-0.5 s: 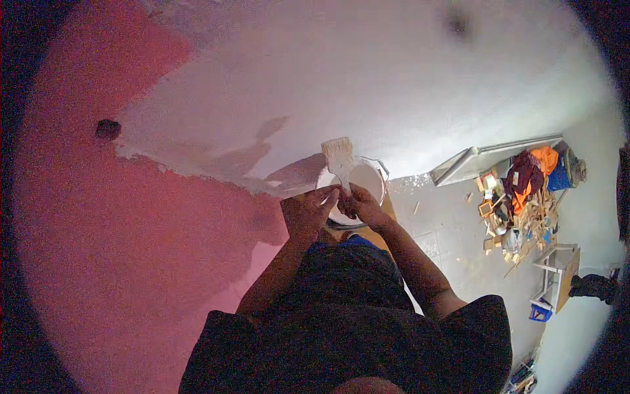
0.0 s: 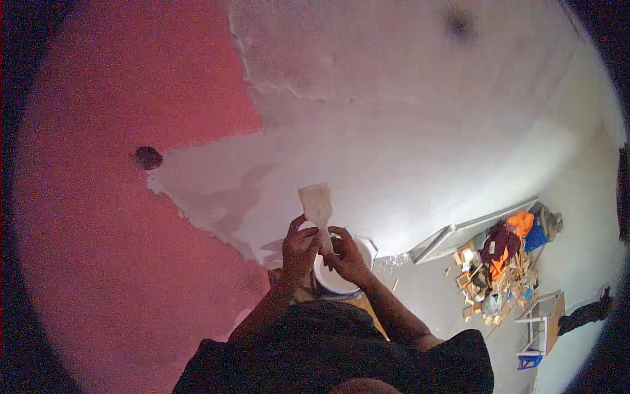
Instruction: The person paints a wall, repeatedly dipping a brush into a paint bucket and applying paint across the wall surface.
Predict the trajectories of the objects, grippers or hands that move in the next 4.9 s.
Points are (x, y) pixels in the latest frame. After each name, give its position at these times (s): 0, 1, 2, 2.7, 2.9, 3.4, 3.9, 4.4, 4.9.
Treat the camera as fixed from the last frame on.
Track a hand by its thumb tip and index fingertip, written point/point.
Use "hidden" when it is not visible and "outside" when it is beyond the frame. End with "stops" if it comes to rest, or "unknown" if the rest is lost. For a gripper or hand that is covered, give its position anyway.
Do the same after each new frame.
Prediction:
wide white paintbrush: (318, 210) (326, 222) (263, 85) (253, 63) (255, 36) (281, 143) outside (256, 94) outside
left hand: (319, 235)/(316, 225) (266, 233)/(261, 225) (214, 101)/(210, 76) (219, 98)/(215, 72) (219, 98)/(215, 73) (223, 99)/(218, 72) (206, 89)/(199, 60) (193, 44)/(181, 17) (197, 48)/(190, 17)
right hand: (323, 248)/(326, 231) (345, 235)/(335, 226) (282, 132)/(264, 106) (284, 74)/(267, 76) (279, 65)/(263, 64) (301, 166)/(294, 164) outside (272, 125)/(269, 118) outside

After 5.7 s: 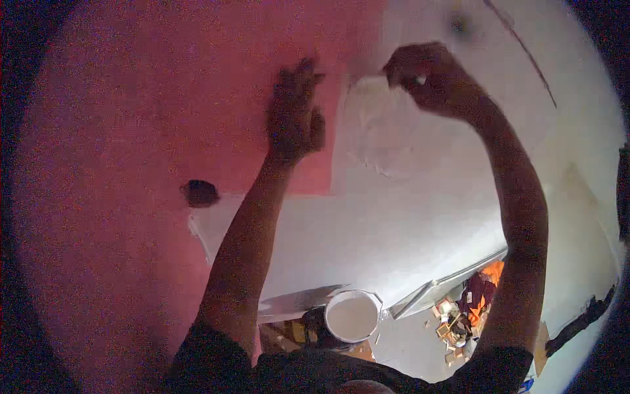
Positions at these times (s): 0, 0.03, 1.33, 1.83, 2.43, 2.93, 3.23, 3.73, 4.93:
wide white paintbrush: (376, 85) (375, 68) outside (373, 92) (377, 80) (381, 69) (393, 38) outside (385, 23)
left hand: (312, 111)/(318, 77) (314, 110)/(320, 76) (319, 109)/(328, 75) (332, 16)/outside stops
right hand: (401, 91)/(396, 92) (407, 72)/(402, 72) (434, 5)/(425, 0) (393, 129)/(385, 123) outside (415, 95)/(406, 93) (414, 30)/(414, 29) (417, 2)/(411, 2) (411, 53)/(400, 53)

